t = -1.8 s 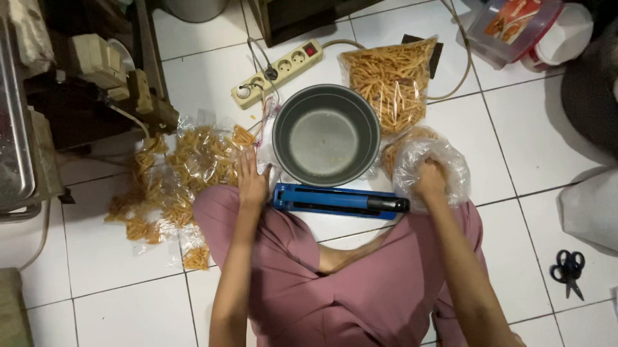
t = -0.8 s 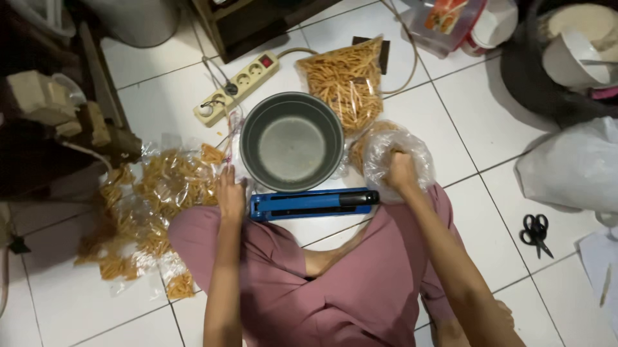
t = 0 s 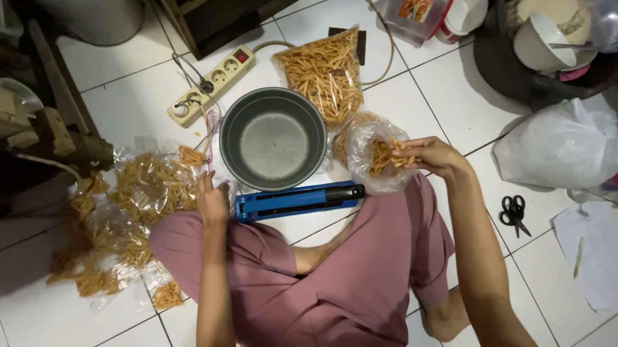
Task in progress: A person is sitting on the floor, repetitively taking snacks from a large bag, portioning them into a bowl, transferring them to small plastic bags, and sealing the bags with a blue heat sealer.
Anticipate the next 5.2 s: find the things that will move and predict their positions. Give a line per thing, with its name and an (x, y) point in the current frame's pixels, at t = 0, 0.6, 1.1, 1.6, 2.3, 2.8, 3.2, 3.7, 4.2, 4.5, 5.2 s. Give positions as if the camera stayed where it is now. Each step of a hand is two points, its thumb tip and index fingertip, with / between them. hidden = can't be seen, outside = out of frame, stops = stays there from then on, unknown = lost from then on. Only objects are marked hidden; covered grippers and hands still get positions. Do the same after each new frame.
small clear plastic bag: hidden hidden hidden hidden hidden hidden hidden hidden (232, 197) (247, 196) (262, 201)
handful of orange snack sticks: (399, 154) (286, 149) (273, 166) stops
pinch of orange snack sticks: hidden hidden hidden hidden (379, 146) (380, 150) (324, 146) hidden hidden hidden hidden
left hand: (228, 187)/(226, 186) (211, 196)/(216, 188) (219, 191)/(222, 191) (216, 193)/(220, 188) (218, 191)/(222, 187) (217, 191)/(222, 187) (219, 193)/(222, 188) (214, 189)/(215, 188) (206, 201)/(207, 204) (221, 210)/(220, 204) (281, 219)/(270, 215)
right hand: (393, 154)/(394, 147) (274, 149)/(277, 143) (347, 137)/(352, 137) (366, 166)/(366, 163) (375, 155)/(374, 149) (385, 154)/(386, 147) (326, 150)/(329, 143) (290, 145)/(286, 136) (255, 199)/(244, 163) (259, 194)/(249, 152) (284, 212)/(284, 206)

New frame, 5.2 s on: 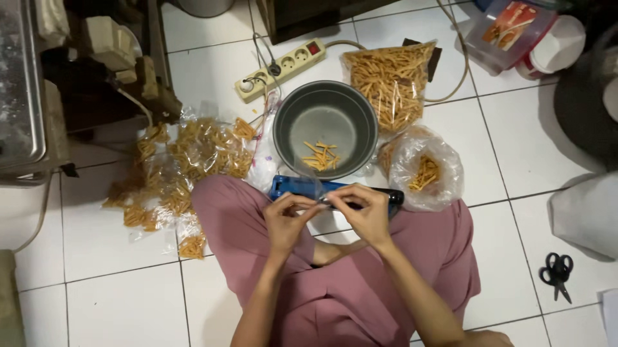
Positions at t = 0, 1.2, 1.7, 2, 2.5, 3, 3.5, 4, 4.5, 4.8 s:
small clear plastic bag: (311, 183) (331, 197) (330, 201) (325, 208) (326, 218) (284, 205) (288, 183) (313, 178) (310, 179) (307, 179)
left hand: (323, 206)/(315, 199) (319, 202)/(325, 200) (327, 214)/(337, 188) (323, 211)/(309, 178) (324, 225)/(324, 197) (298, 201)/(291, 195) (304, 179)/(298, 173) (331, 179)/(324, 167) (329, 184)/(309, 160) (322, 183)/(307, 160)
right hand: (328, 199)/(331, 193) (345, 185)/(354, 190) (334, 216)/(336, 184) (365, 182)/(371, 174) (321, 228)/(318, 226) (316, 149)/(319, 140) (333, 131)/(329, 120) (324, 168)/(323, 163) (319, 158)/(319, 153) (311, 159)/(316, 157)

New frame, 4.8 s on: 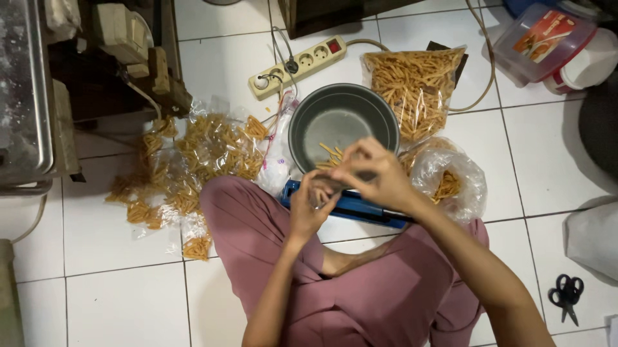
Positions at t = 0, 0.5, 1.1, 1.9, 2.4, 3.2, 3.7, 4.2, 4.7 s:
small clear plastic bag: (323, 191) (309, 196) (328, 191) (332, 197) (315, 194) (314, 192) (347, 201) (353, 219) (351, 213)
left hand: (339, 196)/(325, 172) (320, 199)/(313, 175) (341, 196)/(336, 172) (342, 199)/(341, 176) (330, 193)/(321, 177) (332, 195)/(324, 177) (353, 210)/(358, 191) (369, 233)/(365, 203) (374, 228)/(370, 201)
right hand: (335, 175)/(339, 173) (349, 159)/(350, 154) (343, 189)/(340, 185) (348, 199)/(343, 196) (353, 156)/(351, 153) (369, 134)/(368, 120) (371, 199)/(368, 195) (358, 218)/(362, 215) (365, 208)/(356, 210)

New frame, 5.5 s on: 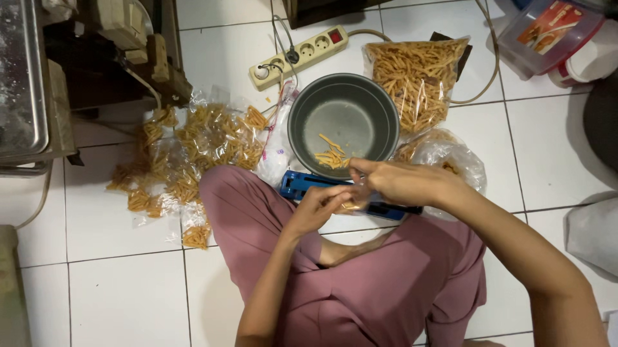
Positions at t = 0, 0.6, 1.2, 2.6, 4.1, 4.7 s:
small clear plastic bag: (353, 197) (349, 200) (304, 187) (340, 197) (309, 182) (308, 180)
left hand: (348, 198)/(356, 189) (362, 225)/(363, 195) (319, 189)/(317, 185) (353, 219)/(350, 198) (321, 195)/(318, 179) (320, 191)/(318, 174)
right hand: (379, 194)/(367, 195) (369, 183)/(371, 197) (339, 132)/(334, 129) (360, 191)/(360, 185) (342, 133)/(336, 133) (343, 152)/(342, 146)

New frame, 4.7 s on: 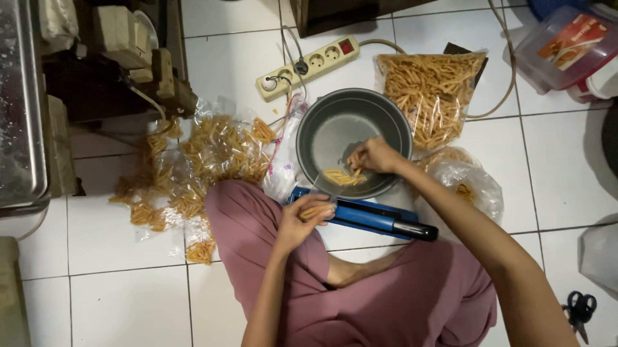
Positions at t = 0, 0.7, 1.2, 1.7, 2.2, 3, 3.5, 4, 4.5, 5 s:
small clear plastic bag: (318, 202) (344, 208) (352, 216) (355, 222) (354, 221) (350, 220) (318, 203) (318, 205) (336, 215) (344, 221)
pinch of orange snack sticks: hidden hidden hidden hidden hidden hidden hidden hidden (365, 193) (363, 219)
left hand: (331, 214)/(328, 196) (355, 223)/(354, 202) (360, 232)/(360, 210) (364, 242)/(363, 221) (361, 241)/(362, 219) (355, 239)/(357, 213) (320, 208)/(320, 193) (329, 216)/(322, 195) (344, 226)/(341, 203) (350, 234)/(349, 209)
right hand: (353, 169)/(351, 162) (361, 200)/(356, 189) (374, 213)/(373, 211) (373, 232)/(368, 221) (383, 223)/(377, 215) (374, 221)/(367, 219) (336, 182)/(331, 164) (341, 173)/(344, 167) (376, 197)/(373, 193) (373, 221)/(370, 219)

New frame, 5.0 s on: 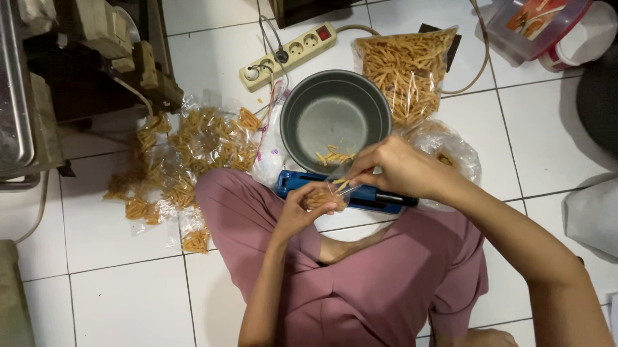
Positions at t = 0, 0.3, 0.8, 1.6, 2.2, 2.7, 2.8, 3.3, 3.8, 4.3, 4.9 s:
small clear plastic bag: (329, 194) (332, 192) (335, 197) (331, 195) (329, 192) (326, 186) (326, 186) (329, 186) (315, 186) (298, 187) (313, 182)
pinch of orange snack sticks: (343, 183) (359, 166) hidden hidden hidden hidden hidden hidden hidden hidden hidden
left hand: (336, 206)/(333, 182) (337, 208)/(335, 187) (344, 213)/(341, 194) (333, 189)/(343, 183) (321, 183)/(333, 176) (318, 183)/(328, 173) (318, 181)/(329, 171) (318, 180)/(329, 171) (331, 192)/(326, 178) (314, 193)/(305, 183) (329, 190)/(318, 170)
right hand: (352, 184)/(349, 183) (374, 168)/(369, 167) (354, 191)/(354, 192) (339, 199)/(347, 204) (328, 186)/(352, 202) (329, 181)/(331, 189) (329, 183)/(332, 191) (333, 179)/(345, 192) (324, 172)/(323, 182) (349, 165)/(345, 157) (365, 144)/(361, 136)

